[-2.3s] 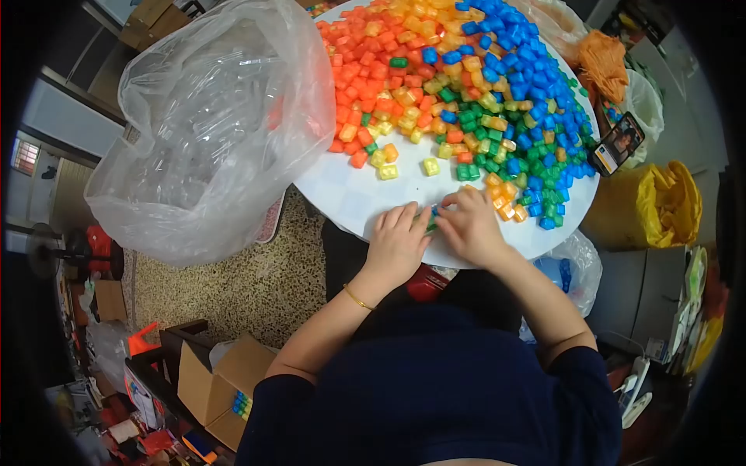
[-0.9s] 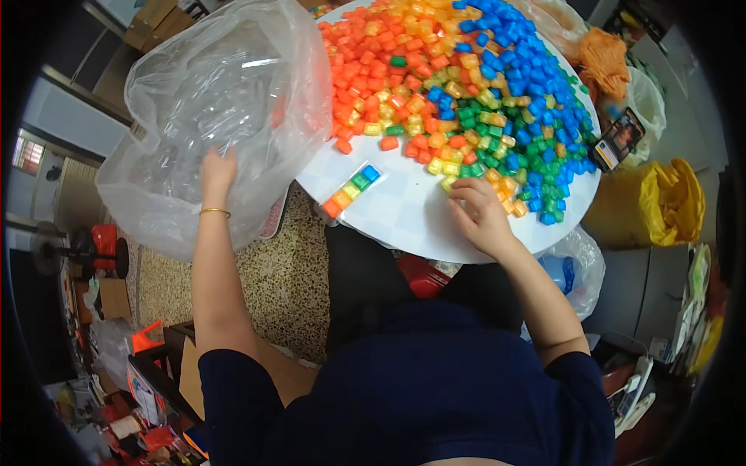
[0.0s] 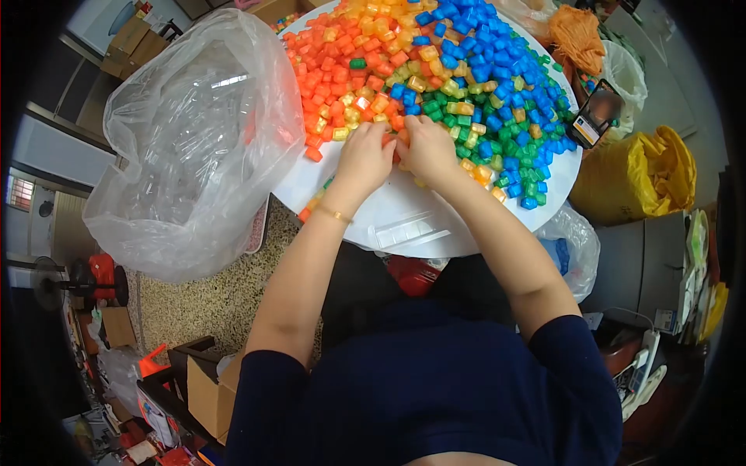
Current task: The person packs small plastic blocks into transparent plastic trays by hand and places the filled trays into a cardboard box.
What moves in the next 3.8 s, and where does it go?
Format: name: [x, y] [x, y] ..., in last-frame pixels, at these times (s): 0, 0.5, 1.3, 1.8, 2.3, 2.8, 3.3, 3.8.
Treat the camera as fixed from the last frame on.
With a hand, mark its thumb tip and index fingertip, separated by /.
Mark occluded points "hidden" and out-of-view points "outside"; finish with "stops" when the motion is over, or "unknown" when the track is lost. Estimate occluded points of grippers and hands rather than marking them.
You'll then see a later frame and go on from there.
clear plastic tray: [408, 228] [408, 228] [405, 220] [406, 216] [414, 214] [408, 210] [390, 209] [395, 213]
red plastic block: hidden [385, 203] [387, 221] hidden hidden hidden hidden hidden
orange plastic block: hidden [432, 221] [312, 204] stops
yellow plastic block: hidden [423, 178] [413, 199] [407, 213] [377, 206] [348, 199] [320, 193] [320, 193]
green plastic block: hidden hidden hidden hidden [420, 209] [327, 182] stops
blue plastic block: hidden hidden hidden hidden hidden [429, 196] [408, 192] [408, 195]
left hand: [392, 143]/[388, 130] [392, 208]/[385, 198] [393, 226]/[396, 212] [405, 233]/[400, 206] [411, 226]/[417, 201] [415, 226]/[418, 200] [400, 221]/[391, 191] [399, 228]/[395, 199]
right hand: [400, 138]/[410, 127] [432, 234]/[435, 218] [429, 200]/[419, 186] [406, 225]/[416, 209] [423, 205]/[430, 199] [432, 205]/[435, 196] [414, 196]/[418, 183] [414, 198]/[417, 192]

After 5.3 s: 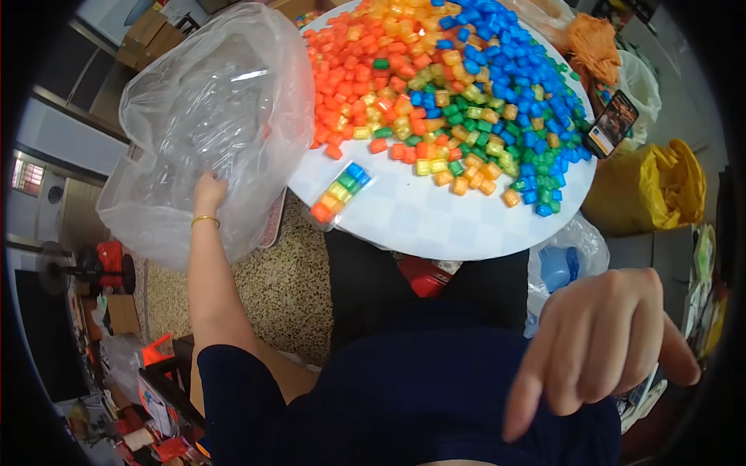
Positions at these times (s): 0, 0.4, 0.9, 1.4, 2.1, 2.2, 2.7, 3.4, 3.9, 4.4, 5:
clear plastic tray: [219, 167] [172, 153] [453, 232] [456, 238] [441, 219] [441, 219] [441, 219] [431, 222] [432, 215] stops
red plastic block: hidden hidden hidden hidden hidden hidden [469, 176] [413, 220] hidden hidden hidden
orange plastic block: hidden hidden hidden hidden hidden hidden [424, 189] [431, 219] hidden hidden hidden
yellow plastic block: hidden hidden hidden hidden hidden hidden hidden [437, 170] [434, 213] hidden hidden
green plastic block: hidden hidden hidden hidden hidden hidden [455, 174] [455, 174] [455, 174] [443, 212] [341, 178]
left hand: [224, 177]/[214, 174] [175, 162]/[173, 162] [435, 232]/[436, 220] [442, 240]/[442, 230] [437, 227]/[441, 206] [445, 196]/[447, 179] [428, 198]/[425, 184] [421, 238]/[421, 217] [428, 234]/[426, 207] [429, 229]/[441, 201] [429, 229]/[441, 208]

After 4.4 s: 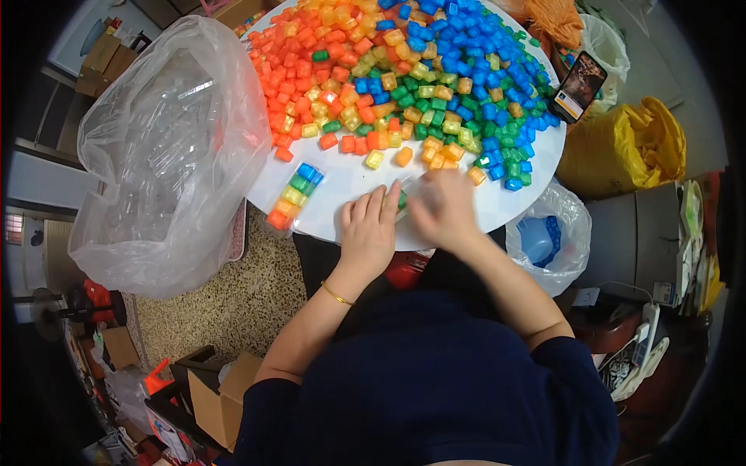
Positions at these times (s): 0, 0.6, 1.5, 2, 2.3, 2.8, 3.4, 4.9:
clear plastic tray: [394, 204] [390, 205] [283, 197] [286, 191] stops
clear plastic tray: hidden hidden hidden hidden [180, 187] [189, 173] hidden [396, 214]
green plastic block: [401, 200] [292, 181] stops
blue plastic block: hidden [487, 150] [300, 170] stops
left hand: [392, 219]/[399, 189] [392, 219]/[401, 196] [302, 201]/[270, 166] [198, 194]/[184, 190] [184, 189]/[182, 197] [188, 187]/[187, 190] [298, 215]/[302, 200] [389, 241]/[385, 200]
right hand: [414, 200]/[424, 178] [490, 157]/[490, 144] [422, 176]/[413, 165] [433, 181]/[429, 173] [423, 191]/[423, 185] [439, 195]/[438, 190] [435, 198]/[434, 188] [517, 167]/[524, 159]

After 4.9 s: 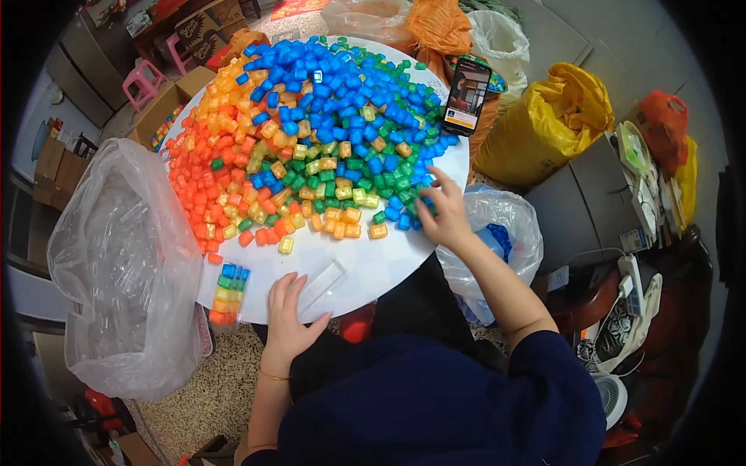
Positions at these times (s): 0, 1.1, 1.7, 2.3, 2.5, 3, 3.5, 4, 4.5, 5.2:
right hand: [421, 202]/[425, 193] [401, 215]/[403, 207] [454, 160]/[460, 160] stops

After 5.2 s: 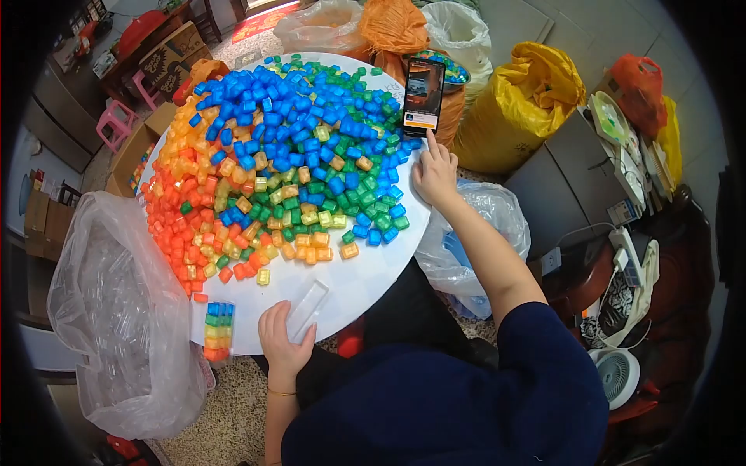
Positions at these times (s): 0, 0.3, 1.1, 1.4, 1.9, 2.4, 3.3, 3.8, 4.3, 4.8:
clear plastic tray: [302, 308] [301, 308] [299, 309] [299, 309] [300, 305] [298, 303] [310, 298] [306, 304] [270, 319] [213, 317]
red plastic block: hidden hidden [247, 266] [263, 287] [289, 320] hidden hidden hidden hidden hidden
yellow plastic block: [263, 276] [263, 276] [263, 276] [263, 276] [263, 276] [285, 284] hidden hidden [270, 322] hidden
blue plastic block: hidden hidden hidden hidden hidden hidden [351, 235] [310, 286] [272, 297] [272, 297]
right hand: [417, 166]/[423, 160] [418, 166]/[423, 155] [266, 259]/[265, 252] [271, 259]/[273, 254] [302, 311]/[294, 302] [291, 292]/[286, 277] [370, 235]/[368, 225] [327, 289]/[324, 275] [323, 281]/[321, 268] [318, 296]/[319, 294]

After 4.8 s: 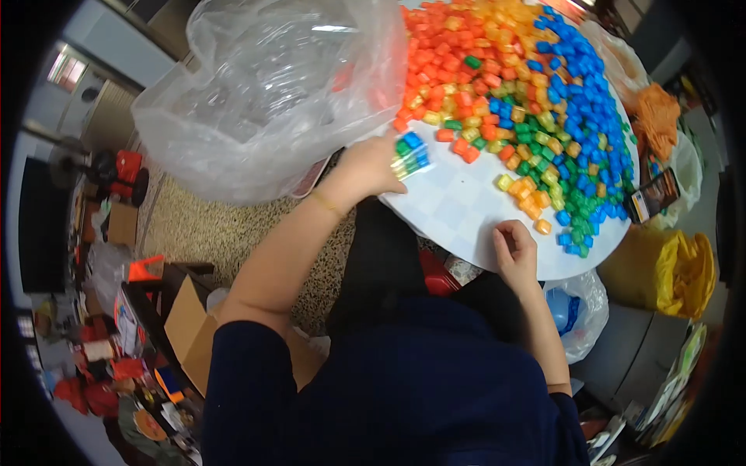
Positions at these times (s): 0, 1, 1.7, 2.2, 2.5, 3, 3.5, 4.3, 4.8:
clear plastic tray: [409, 164] [254, 377] [286, 360] hidden hidden hidden hidden hidden hidden
clear plastic tray: [404, 157] [253, 377] [286, 359] hidden hidden hidden hidden hidden hidden
clear plastic tray: [400, 153] [250, 379] [284, 359] hidden hidden hidden hidden hidden hidden
clear plastic tray: [395, 153] [249, 381] [283, 359] hidden hidden hidden hidden hidden hidden
left hand: [399, 184]/[391, 136] [263, 384]/[248, 384] [274, 352]/[271, 350] [205, 344]/[203, 340] [149, 251]/[145, 237] outside outside [363, 259]/[354, 262] [297, 107]/[297, 106]
right hand: [496, 233]/[498, 232] [508, 210]/[510, 208] [510, 214]/[512, 211] [492, 234]/[494, 234] [487, 239]/[491, 234] [485, 241]/[488, 237] [484, 241]/[488, 237] [456, 123]/[463, 99] [469, 164]/[473, 137]

